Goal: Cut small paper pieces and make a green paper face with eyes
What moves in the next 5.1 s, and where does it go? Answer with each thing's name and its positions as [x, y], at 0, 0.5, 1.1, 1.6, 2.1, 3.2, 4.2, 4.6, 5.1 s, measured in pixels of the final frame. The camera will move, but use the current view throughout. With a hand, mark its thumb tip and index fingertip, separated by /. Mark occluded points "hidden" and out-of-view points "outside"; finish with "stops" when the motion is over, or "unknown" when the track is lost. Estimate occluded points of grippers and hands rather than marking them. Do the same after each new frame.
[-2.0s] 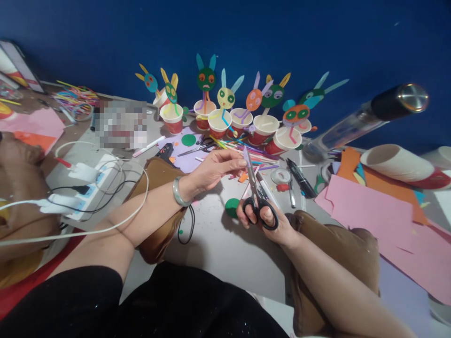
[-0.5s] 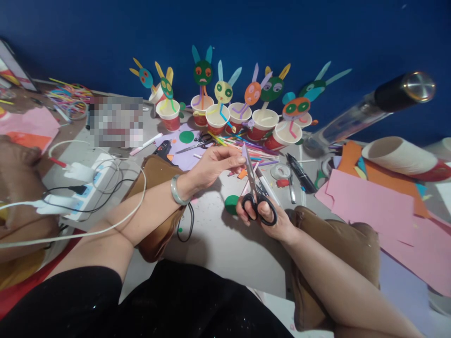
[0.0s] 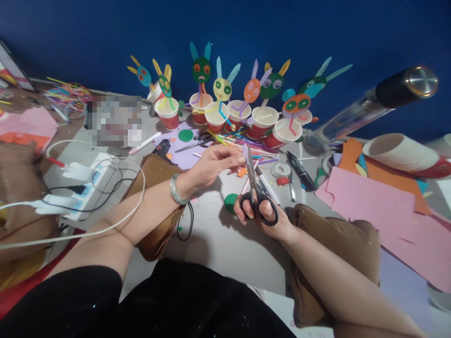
black-handled scissors: [254, 192] [257, 192] [283, 173] [285, 171] [281, 170] [250, 187] stops
small lilac paper piece: [245, 152] [246, 155] [254, 178] [253, 183] [253, 181] [247, 167] stops
left hand: [251, 156]/[240, 169] [251, 159]/[240, 171] [261, 189]/[246, 190] [254, 195]/[247, 195] [255, 191]/[248, 189] [251, 168]/[241, 171] [254, 167]/[240, 174] [250, 167]/[241, 173] [247, 169]/[239, 171]
right hand: [267, 204]/[252, 218] [269, 201]/[256, 219] [256, 180]/[257, 183] [256, 181]/[261, 185] [253, 183]/[257, 186] [243, 203]/[243, 203] [242, 201]/[245, 204] stops

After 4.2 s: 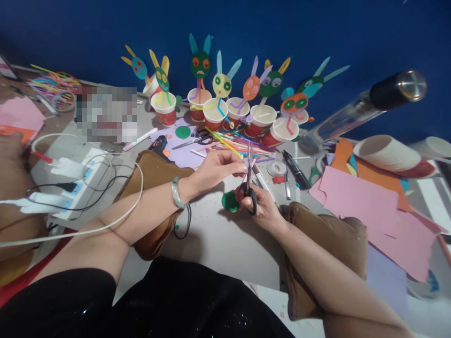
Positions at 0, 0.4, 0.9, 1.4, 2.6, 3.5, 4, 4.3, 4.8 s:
black-handled scissors: [249, 183] [249, 183] [249, 183] [255, 181] hidden [243, 233] [241, 234] stops
brown cushion: [154, 204] [154, 204] [154, 204] [154, 204] [154, 204] [154, 204] [154, 204] [150, 212] [139, 203]
left hand: [253, 165]/[239, 172] [250, 165]/[240, 171] [247, 167]/[238, 169] [246, 167]/[237, 170] [228, 168]/[224, 172] [193, 183]/[194, 185] [179, 176]/[185, 176] [190, 181]/[179, 173] [157, 172]/[151, 169]
right hand: [241, 199]/[242, 202] [242, 200]/[243, 203] [242, 201]/[245, 204] [252, 195]/[251, 202] unknown

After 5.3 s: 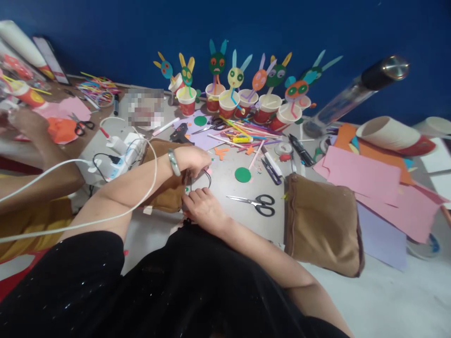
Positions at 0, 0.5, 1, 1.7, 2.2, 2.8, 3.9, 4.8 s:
black pen: [273, 166] [273, 166] [273, 166] [268, 152] [268, 146] stops
left hand: [193, 174]/[200, 173] [209, 167]/[204, 166] [243, 183]/[240, 187] [244, 178]/[241, 182] stops
right hand: [184, 208]/[187, 201] [270, 195]/[266, 193] [282, 183]/[285, 179] [279, 157]/[278, 154] [287, 181]/[294, 175] [298, 181]/[302, 180] [274, 161]/[270, 157] [271, 164]/[272, 163]

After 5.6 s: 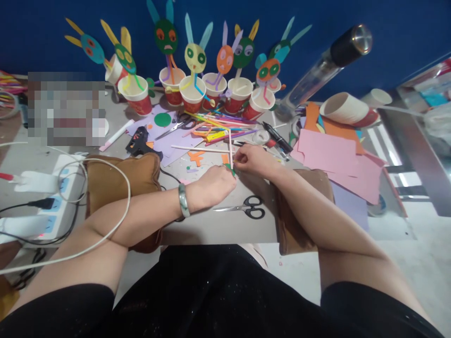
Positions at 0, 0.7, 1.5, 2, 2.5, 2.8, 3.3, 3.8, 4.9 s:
right hand: [237, 163]/[235, 162] [242, 148]/[238, 150] [238, 147]/[234, 150] [305, 163]/[314, 171] [339, 193]/[348, 197] [269, 157]/[266, 157] [243, 151]/[247, 149] [245, 146]/[242, 147] [247, 148]/[242, 149]

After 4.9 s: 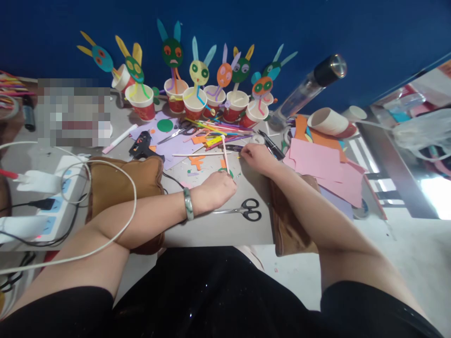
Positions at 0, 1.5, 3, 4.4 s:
right hand: [244, 154]/[240, 155] [239, 155]/[235, 156] outside/[432, 300] unknown

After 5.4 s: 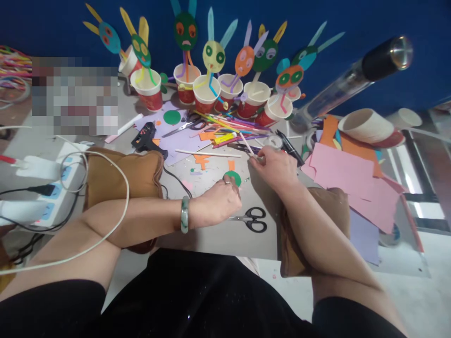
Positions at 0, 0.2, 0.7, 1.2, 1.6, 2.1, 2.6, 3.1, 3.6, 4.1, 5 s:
green paper circle: [233, 177] [233, 177] [233, 177] [234, 179] [237, 154] [242, 144] [248, 162] [238, 179] [238, 174] [232, 177] hidden
pale pink straw: [247, 144] [245, 143] [241, 151] [239, 164] [244, 169] [237, 157] stops
left hand: [227, 193]/[230, 191] [229, 194]/[234, 188] [228, 193]/[229, 193] [232, 182]/[229, 172] [234, 153]/[235, 145] [230, 136]/[231, 128] [234, 159]/[239, 157] [229, 180]/[233, 181] [229, 184]/[229, 182] [235, 200]/[234, 190] [247, 215]/[242, 197]
right hand: [252, 158]/[255, 158] [244, 165]/[237, 162] [249, 170]/[241, 168] [250, 185]/[247, 184] [249, 171]/[243, 172] [227, 191]/[216, 181] [234, 170]/[233, 166] [239, 167]/[239, 169] [240, 177]/[238, 175] [238, 175]/[235, 170] [184, 180]/[186, 182]

